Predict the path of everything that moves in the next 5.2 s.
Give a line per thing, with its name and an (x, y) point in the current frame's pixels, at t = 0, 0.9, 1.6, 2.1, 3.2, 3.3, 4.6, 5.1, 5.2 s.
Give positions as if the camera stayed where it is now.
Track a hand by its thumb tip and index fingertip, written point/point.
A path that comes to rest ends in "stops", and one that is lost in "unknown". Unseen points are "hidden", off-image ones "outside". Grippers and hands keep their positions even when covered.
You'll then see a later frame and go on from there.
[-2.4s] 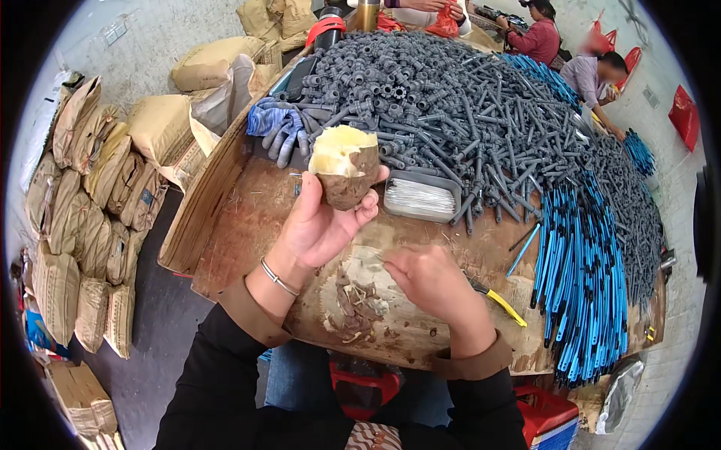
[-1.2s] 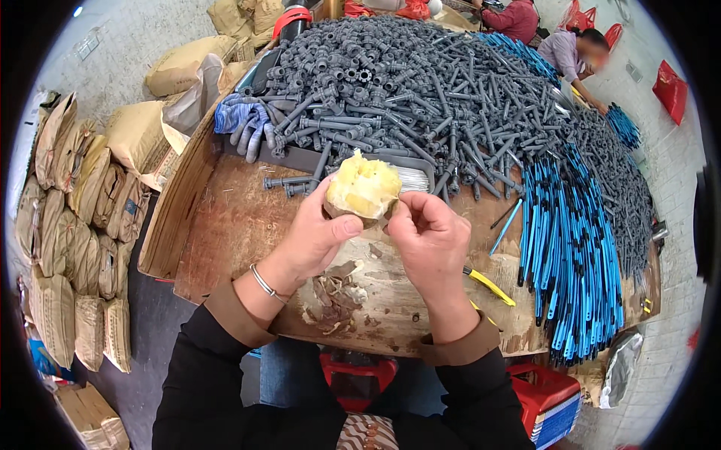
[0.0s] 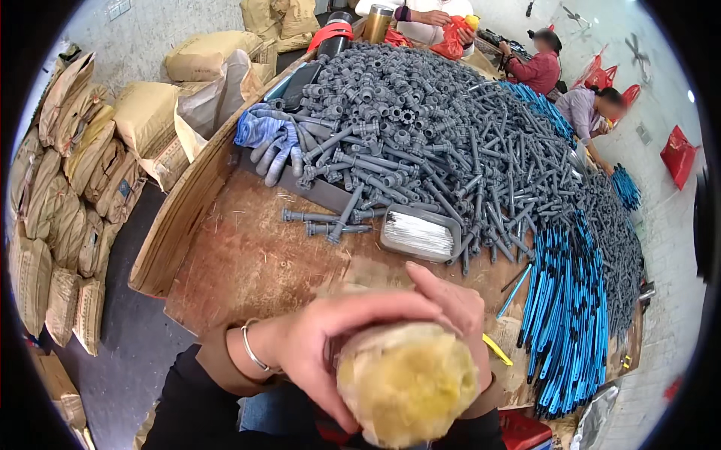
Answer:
partly peeled sweet potato: (406, 382) (387, 350) (385, 246) (373, 249) (327, 395) (326, 386) (396, 236) stops
left hand: (352, 427)/(430, 295) (355, 379)/(407, 286) (372, 292)/(377, 198) (304, 249)/(380, 210) (312, 334)/(419, 392) (297, 320)/(416, 385) (373, 254)/(390, 216) (393, 280)/(383, 207) (390, 274)/(378, 204)
right hand: (414, 304)/(402, 286) (408, 286)/(412, 259) (426, 282)/(419, 264) (420, 272)/(422, 256) (425, 270)/(423, 256) (428, 271)/(425, 257) (424, 267)/(431, 253) (427, 263)/(428, 251) (425, 264)/(426, 250)

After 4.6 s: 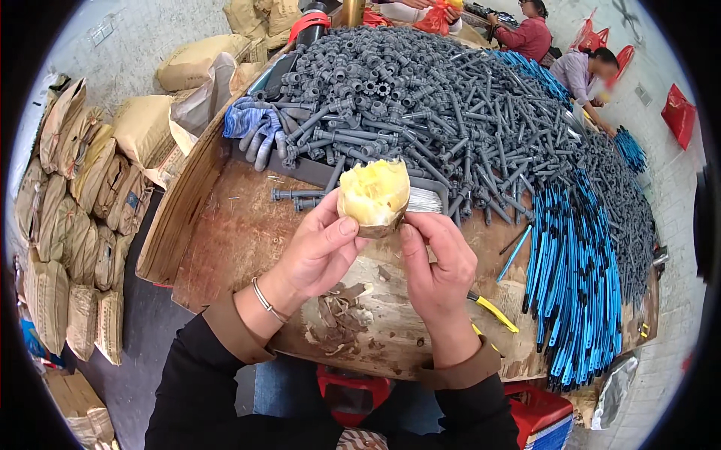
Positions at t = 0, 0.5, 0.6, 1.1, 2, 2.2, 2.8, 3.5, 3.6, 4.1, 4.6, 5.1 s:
partly peeled sweet potato: (374, 198) (378, 201) (374, 198) (378, 197) (375, 214) (376, 209) (364, 203) (333, 180) (337, 185) (367, 202) (376, 204) (381, 205)
strip of sweet potato peel: hidden hidden hidden hidden hidden hidden (378, 251) (374, 297) (371, 299) hidden hidden hidden
left hand: (349, 216)/(369, 180) (372, 241)/(361, 173) (368, 235)/(355, 169) (355, 218)/(369, 180) (386, 270)/(359, 173) (373, 248)/(364, 178) (311, 181)/(371, 179) (278, 159)/(343, 158) (283, 160)/(351, 163) (324, 189)/(356, 175) (359, 227)/(349, 178) (366, 232)/(355, 181)
right hand: (406, 227)/(411, 212) (409, 224)/(410, 212) (406, 224)/(407, 210) (412, 224)/(407, 213) (407, 231)/(400, 229) (402, 236)/(396, 232) (384, 263)/(384, 259) (362, 294)/(369, 290) (359, 293)/(365, 288) (401, 233)/(405, 220) (403, 232)/(406, 222) (410, 230)/(413, 222)

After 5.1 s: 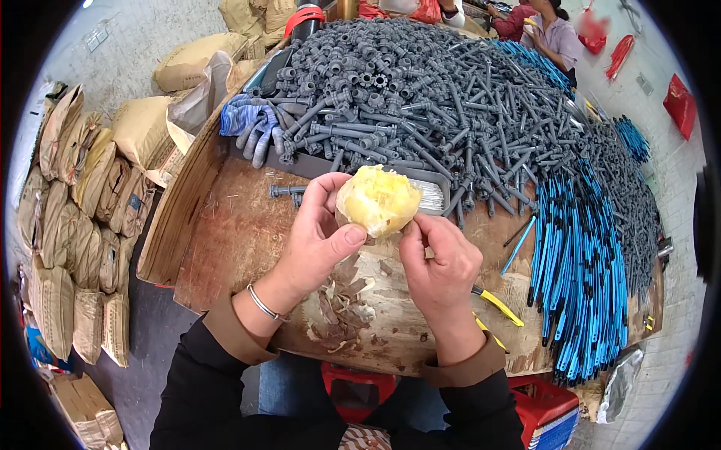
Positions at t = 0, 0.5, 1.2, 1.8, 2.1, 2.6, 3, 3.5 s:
partly peeled sweet potato: (377, 201) (378, 204) (357, 199) (297, 164) (324, 167) (373, 201) stops
small piece of sweet potato peel: hidden hidden (406, 219) (366, 248) hidden hidden hidden hidden
left hand: (362, 229)/(351, 178) (356, 217)/(364, 186) (307, 179)/(362, 172) (262, 155)/(315, 150) (272, 158)/(327, 149) (324, 182)/(367, 174) (345, 207)/(363, 177) (349, 209)/(362, 181)
right hand: (409, 226)/(412, 218) (415, 228)/(415, 220) (413, 225)/(406, 221) (383, 248)/(384, 244) (354, 281)/(352, 277) (413, 222)/(419, 208) stops

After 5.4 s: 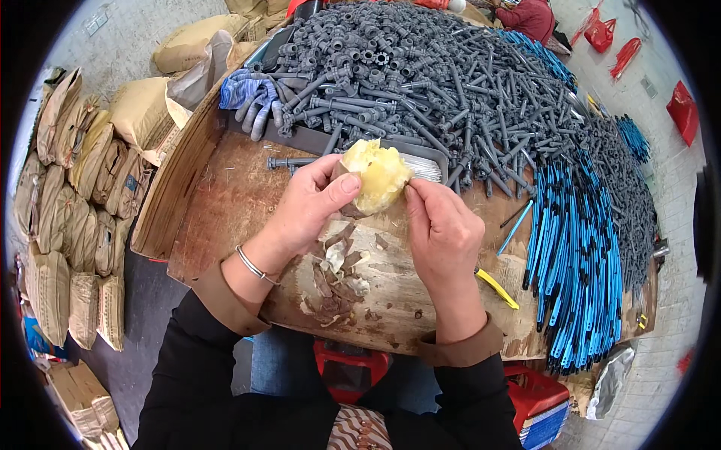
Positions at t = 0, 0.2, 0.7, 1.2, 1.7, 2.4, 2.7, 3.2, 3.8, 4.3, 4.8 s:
partly peeled sweet potato: (373, 178) (376, 180) (311, 134) (345, 159) (362, 177) (365, 182) (318, 162) (333, 291) (287, 262) (335, 151) (348, 151)
left hand: (355, 173)/(368, 164) (361, 189)/(368, 162) (259, 125)/(343, 122) (280, 138)/(356, 140) (308, 162)/(357, 151) (313, 156)/(367, 151) (255, 142)/(353, 135) (274, 339)/(357, 198) (254, 268)/(319, 168) (262, 145)/(338, 125) (332, 191)/(335, 118)
right hand: (411, 191)/(416, 180) (419, 191)/(423, 180) (399, 209)/(397, 197) (375, 221)/(376, 210) (408, 201)/(405, 191) (411, 205)/(410, 199) (409, 203)/(408, 194) (351, 279)/(347, 263) (355, 273)/(345, 256) (371, 242)/(356, 229) (383, 228)/(370, 219)

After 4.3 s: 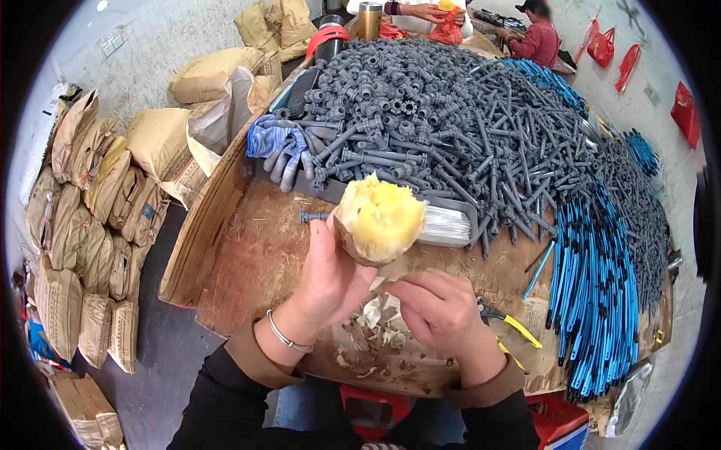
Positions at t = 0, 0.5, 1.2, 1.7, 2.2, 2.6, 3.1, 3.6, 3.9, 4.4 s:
partly peeled sweet potato: (379, 219) (390, 218) (389, 213) (388, 209) (386, 210) (398, 228) (398, 223) (406, 230) stops
left hand: (308, 216)/(377, 188) (378, 261)/(373, 180) (361, 246)/(376, 184) (357, 238)/(376, 182) (354, 235)/(376, 184) (359, 259)/(388, 197) (357, 240)/(396, 201) (367, 252)/(402, 212) (369, 256)/(403, 217) (372, 253)/(402, 218)
right hand: (409, 300)/(395, 290) (420, 287)/(409, 281) (432, 265)/(433, 239) (428, 264)/(432, 235) (425, 265)/(429, 236) (422, 267)/(428, 241) (404, 281)/(425, 250) unknown

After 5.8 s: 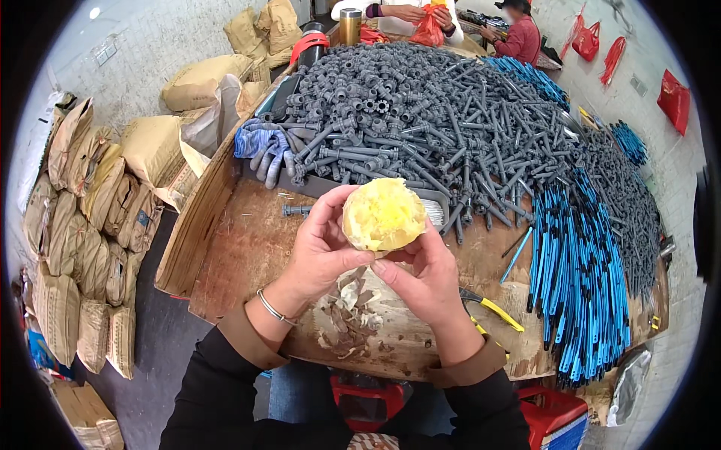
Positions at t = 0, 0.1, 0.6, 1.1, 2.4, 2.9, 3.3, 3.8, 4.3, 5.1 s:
partly peeled sweet potato: (384, 216) (380, 211) (333, 178) (339, 184) (361, 193) (381, 208) (385, 210) stops
left hand: (372, 255)/(356, 185) (368, 250)/(357, 184) (296, 188)/(338, 177) (291, 185)/(343, 179) (332, 207)/(363, 190) (342, 213)/(378, 206) (347, 220)/(379, 212) stops
right hand: (378, 260)/(406, 198) (379, 259)/(405, 199) (401, 253)/(392, 245) (377, 260)/(375, 247) (386, 251)/(405, 217) (378, 258)/(412, 210) stops

